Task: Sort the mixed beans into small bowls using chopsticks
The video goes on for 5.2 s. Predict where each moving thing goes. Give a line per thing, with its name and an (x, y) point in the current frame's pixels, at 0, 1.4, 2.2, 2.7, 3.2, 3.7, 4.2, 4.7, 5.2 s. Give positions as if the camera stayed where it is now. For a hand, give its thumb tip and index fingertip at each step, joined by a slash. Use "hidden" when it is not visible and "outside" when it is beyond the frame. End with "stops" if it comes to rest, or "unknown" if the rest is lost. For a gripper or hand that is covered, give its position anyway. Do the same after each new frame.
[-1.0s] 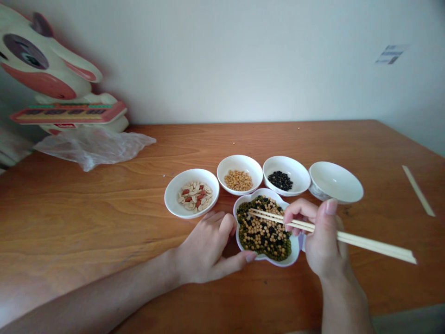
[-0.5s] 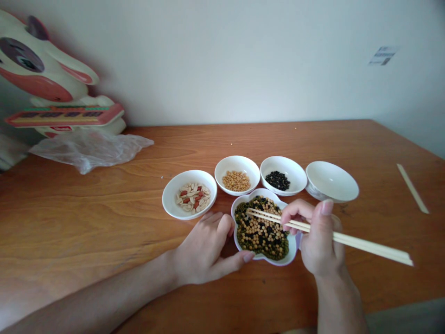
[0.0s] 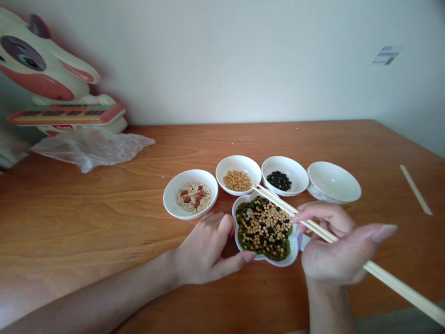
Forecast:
right hand: (388, 226)/(295, 223) (334, 212)/(285, 233) (361, 214)/(292, 231) (416, 227)/(305, 222) (398, 215)/(303, 226) (341, 210)/(292, 236) (331, 209)/(287, 235) (328, 209)/(285, 234) (332, 208)/(288, 234)

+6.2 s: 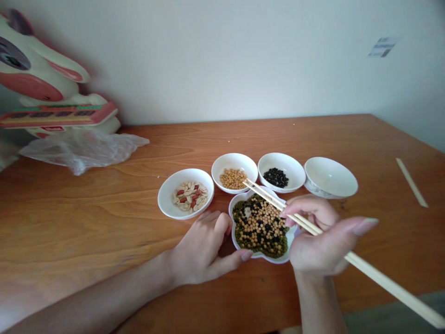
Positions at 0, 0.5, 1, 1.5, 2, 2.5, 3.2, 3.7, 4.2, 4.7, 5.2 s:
pair of wooden chopsticks: (332, 244) (337, 236) (332, 235) (336, 238) (336, 239) (339, 242) (328, 236) (329, 237) (340, 240) (345, 243) (334, 236)
right hand: (357, 214)/(282, 217) (366, 209)/(289, 223) (329, 206)/(284, 231) (331, 206)/(285, 232) (328, 208)/(287, 234) (333, 210)/(288, 235) (320, 205)/(280, 231) (321, 206)/(281, 231) (337, 207)/(287, 232) (359, 213)/(292, 227) (329, 205)/(285, 226)

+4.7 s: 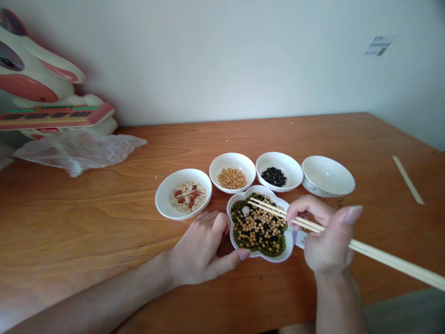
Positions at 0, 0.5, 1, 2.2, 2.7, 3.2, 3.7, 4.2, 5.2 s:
pair of wooden chopsticks: (341, 240) (330, 234) (341, 231) (327, 231) (326, 233) (324, 232) (326, 232) (337, 231) (341, 233)
right hand: (354, 210)/(290, 226) (325, 202)/(282, 225) (402, 210)/(301, 221) (325, 200)/(280, 220) (325, 200)/(279, 220) (324, 199)/(278, 219) (324, 200)/(279, 222) (385, 205)/(295, 219) (338, 200)/(288, 222)

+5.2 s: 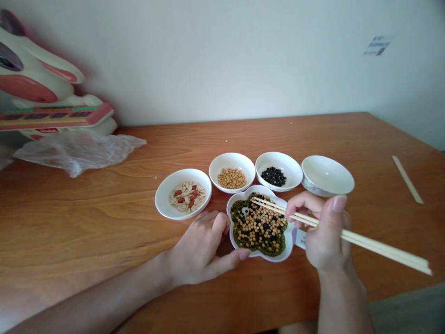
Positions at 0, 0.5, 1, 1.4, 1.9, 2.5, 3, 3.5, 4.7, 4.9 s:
pair of wooden chopsticks: (339, 233) (328, 230) (329, 231) (336, 233) (334, 233) (338, 232) (329, 228) (339, 231) (349, 229) (348, 229)
right hand: (337, 200)/(287, 222) (325, 199)/(282, 220) (322, 198)/(282, 223) (338, 200)/(286, 224) (353, 197)/(281, 207) (340, 200)/(286, 221) (325, 194)/(281, 220) (374, 203)/(294, 218) (356, 194)/(294, 215) (351, 196)/(294, 217)

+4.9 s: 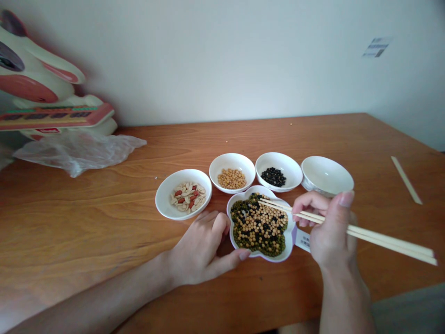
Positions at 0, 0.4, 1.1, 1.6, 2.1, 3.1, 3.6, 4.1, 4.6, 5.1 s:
pair of wooden chopsticks: (348, 229) (351, 232) (352, 233) (351, 232) (351, 233) (353, 234) (322, 230) (348, 236) (332, 229) (343, 233)
right hand: (351, 196)/(294, 218) (362, 203)/(297, 224) (369, 203)/(298, 223) (353, 201)/(294, 221) (353, 200)/(295, 222) (421, 216)/(310, 220) (343, 201)/(276, 210) (368, 205)/(294, 219) (332, 199)/(285, 223) (345, 201)/(289, 225)

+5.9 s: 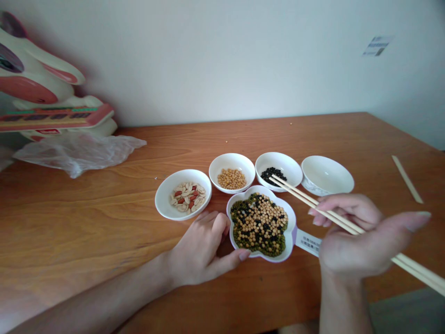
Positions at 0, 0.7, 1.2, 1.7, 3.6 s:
pair of wooden chopsticks: hidden (327, 230) (333, 233) (329, 232) (356, 232)

